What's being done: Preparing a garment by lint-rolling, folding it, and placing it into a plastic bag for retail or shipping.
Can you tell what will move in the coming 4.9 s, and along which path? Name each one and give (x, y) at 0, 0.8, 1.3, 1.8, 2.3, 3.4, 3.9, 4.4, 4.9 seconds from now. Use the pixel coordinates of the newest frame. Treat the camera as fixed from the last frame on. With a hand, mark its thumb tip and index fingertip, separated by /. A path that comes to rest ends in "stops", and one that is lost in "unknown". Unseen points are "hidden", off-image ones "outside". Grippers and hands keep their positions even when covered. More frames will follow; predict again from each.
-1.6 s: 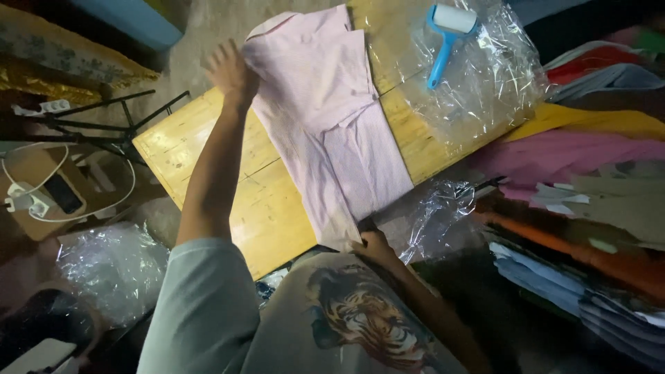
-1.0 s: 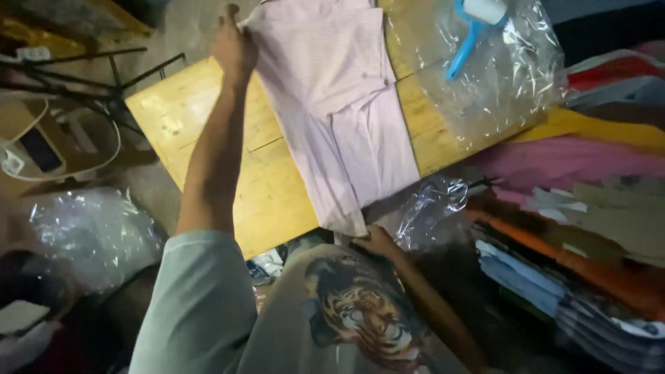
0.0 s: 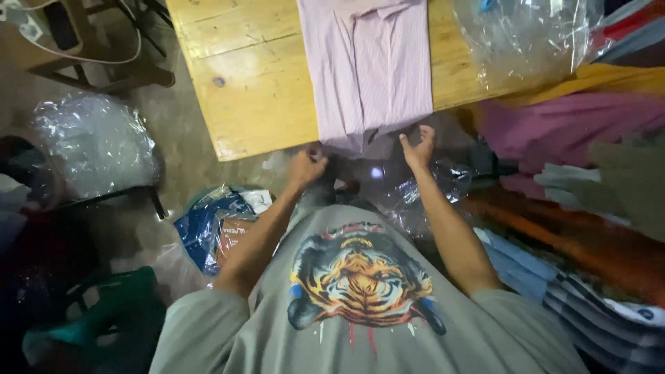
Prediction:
pink collared shirt: (369, 42) (370, 39) (368, 24) (368, 24) (362, 31) (365, 24) (368, 14) stops
left hand: (325, 158)/(318, 151) (333, 169)/(328, 167) (322, 65)/(324, 52) outside outside outside outside outside/(318, 5) (314, 19)/(308, 31)
right hand: (401, 135)/(421, 126) (425, 126)/(433, 126) (376, 86)/(377, 75) (331, 47)/(342, 20) outside outside outside outside outside

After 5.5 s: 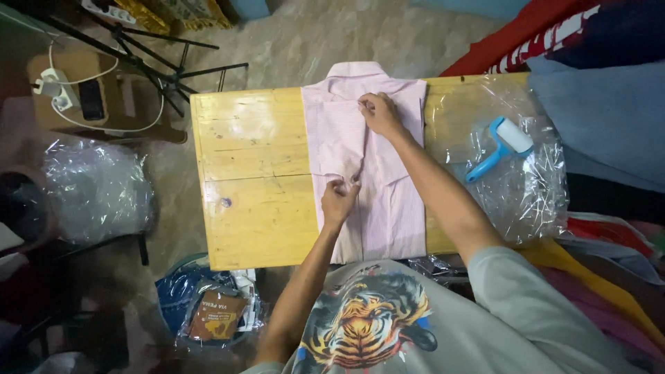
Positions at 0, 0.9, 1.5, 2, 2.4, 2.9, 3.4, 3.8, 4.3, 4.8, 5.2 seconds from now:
left hand: (358, 185)/(340, 184) (340, 181)/(329, 164) (352, 147)/(331, 124) (364, 165)/(345, 131) (353, 129)/(346, 99) (349, 127)/(340, 95) (362, 202)/(352, 173) (361, 210)/(357, 182) (361, 210)/(357, 183) (365, 219)/(359, 190) (363, 231)/(352, 209)
right hand: (363, 110)/(360, 99) (358, 117)/(362, 98) (351, 138)/(354, 113) (347, 123)/(351, 96) (358, 134)/(371, 105) (372, 128)/(384, 104) (411, 136)/(425, 117) (389, 98)/(413, 77) (410, 140)/(417, 117) (515, 177)/(506, 183) (492, 157)/(497, 165)

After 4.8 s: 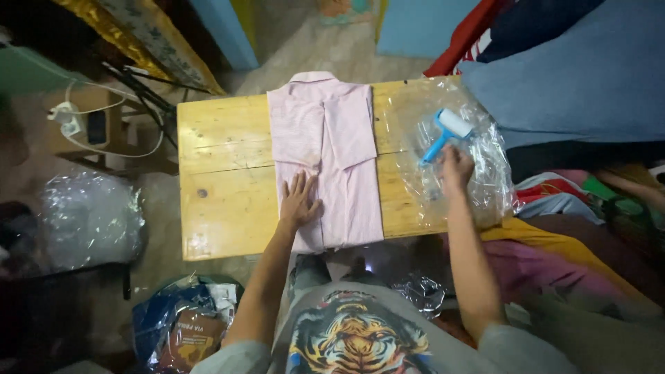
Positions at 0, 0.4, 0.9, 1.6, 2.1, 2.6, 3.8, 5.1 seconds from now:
blue lint roller: (446, 135) (447, 131) (444, 128) (275, 143) (262, 154) (265, 155) (306, 129) (279, 83)
left hand: (321, 199)/(314, 174) (319, 209)/(307, 188) (328, 205)/(320, 188) (268, 145)/(269, 155) (266, 151)/(258, 154) (269, 154)/(263, 157) (307, 144)/(298, 131) (264, 90)/(271, 80)
right hand: (445, 147)/(440, 155) (434, 144)/(442, 153) (422, 139)/(425, 149) (303, 171)/(302, 159) (300, 182)/(300, 160) (301, 187)/(305, 168) (311, 161)/(317, 136) (309, 168)/(317, 145)

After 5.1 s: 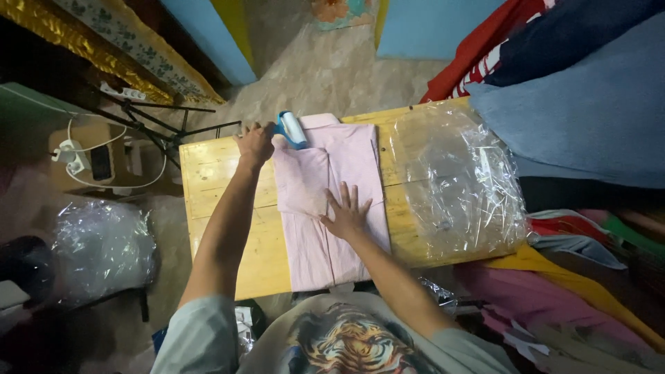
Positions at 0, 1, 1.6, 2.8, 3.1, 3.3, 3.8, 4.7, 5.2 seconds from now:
pink collared shirt: (332, 203) (332, 203) (332, 203) (332, 203) (328, 198) (328, 206) (335, 242) (347, 285) (341, 226)
blue lint roller: (283, 130) (452, 168) (458, 171) stops
left hand: (268, 139)/(274, 126) (445, 191)/(441, 177) (333, 227)/(320, 208) (297, 296)/(291, 294) (312, 295)/(303, 284) (316, 296)/(309, 293) (326, 346)/(306, 323) outside (294, 260)/(298, 256)
right hand: (320, 217)/(326, 191) (362, 231)/(364, 207) (354, 245)/(354, 218) (374, 276)/(395, 265) (369, 278)/(376, 275) (371, 284)/(381, 283) (385, 320)/(389, 323) outside (392, 238)/(393, 237)

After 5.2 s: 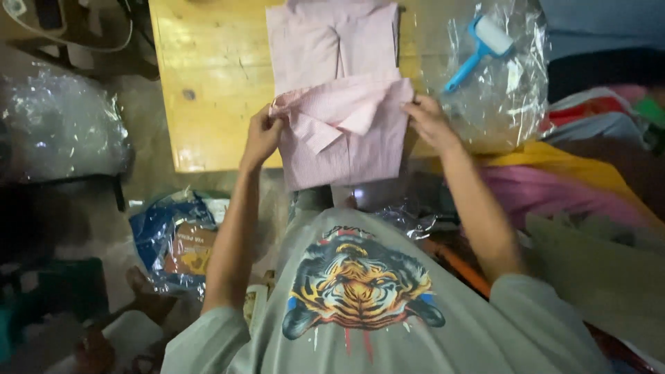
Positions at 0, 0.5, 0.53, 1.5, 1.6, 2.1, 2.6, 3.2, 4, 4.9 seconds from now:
pink collared shirt: (339, 99) (336, 77) (335, 74) (336, 70) (334, 71) (334, 71) (335, 74) (337, 84) (338, 109) (335, 122)
left hand: (283, 122)/(288, 118) (280, 55)/(285, 53) (278, 43)/(283, 41) (278, 18)/outside (294, 66)/(279, 32) (302, 123)/(283, 100) (290, 138)/(284, 139) (290, 153)/(283, 151) (285, 193)/(283, 168) (294, 182)/(293, 176)
right hand: (398, 109)/(399, 109) (383, 50)/(385, 46) (382, 35)/(383, 32) (381, 10)/outside (365, 52)/(379, 26) (378, 118)/(397, 97) (377, 136)/(386, 128) (390, 148)/(394, 149) (398, 179)/(395, 153) (393, 171)/(379, 157)

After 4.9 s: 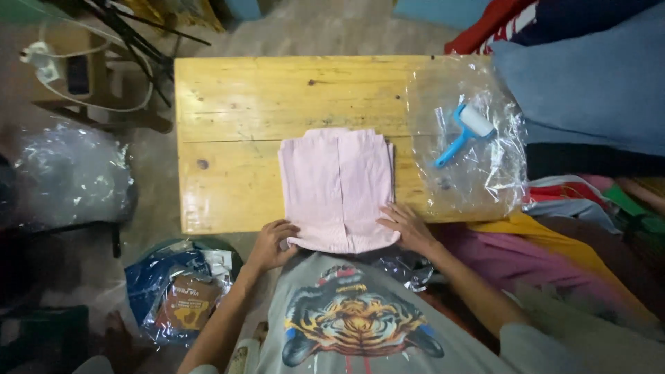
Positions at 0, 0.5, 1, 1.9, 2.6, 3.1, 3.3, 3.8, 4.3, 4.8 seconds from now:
pink collared shirt: (338, 191) (316, 137) (329, 150) (322, 144) (325, 138) (311, 144) (307, 152) stops
blue lint roller: (465, 133) (465, 133) (465, 133) (465, 133) (465, 133) (465, 133) (465, 133) (465, 133) (443, 123) (498, 110)
clear plastic bag: (468, 140) (468, 140) (468, 140) (468, 140) (468, 140) (468, 140) (468, 140) (463, 143) (480, 151) (447, 167)
left hand: (299, 248)/(298, 241) (277, 190)/(277, 184) (274, 152)/(273, 151) (309, 149)/(297, 133) (317, 134)/(305, 112) (300, 139)/(284, 118) (300, 140)/(282, 119) (451, 161)/(448, 136) (452, 145)/(442, 133) (422, 135)/(465, 135)
right hand: (390, 237)/(377, 224) (369, 190)/(357, 168) (373, 159)/(385, 167) (372, 135)/(369, 116) (333, 132)/(340, 107) (418, 134)/(428, 118) (457, 161)/(488, 149) (491, 163)/(498, 157) (606, 157)/(600, 151) (522, 204)/(508, 191)

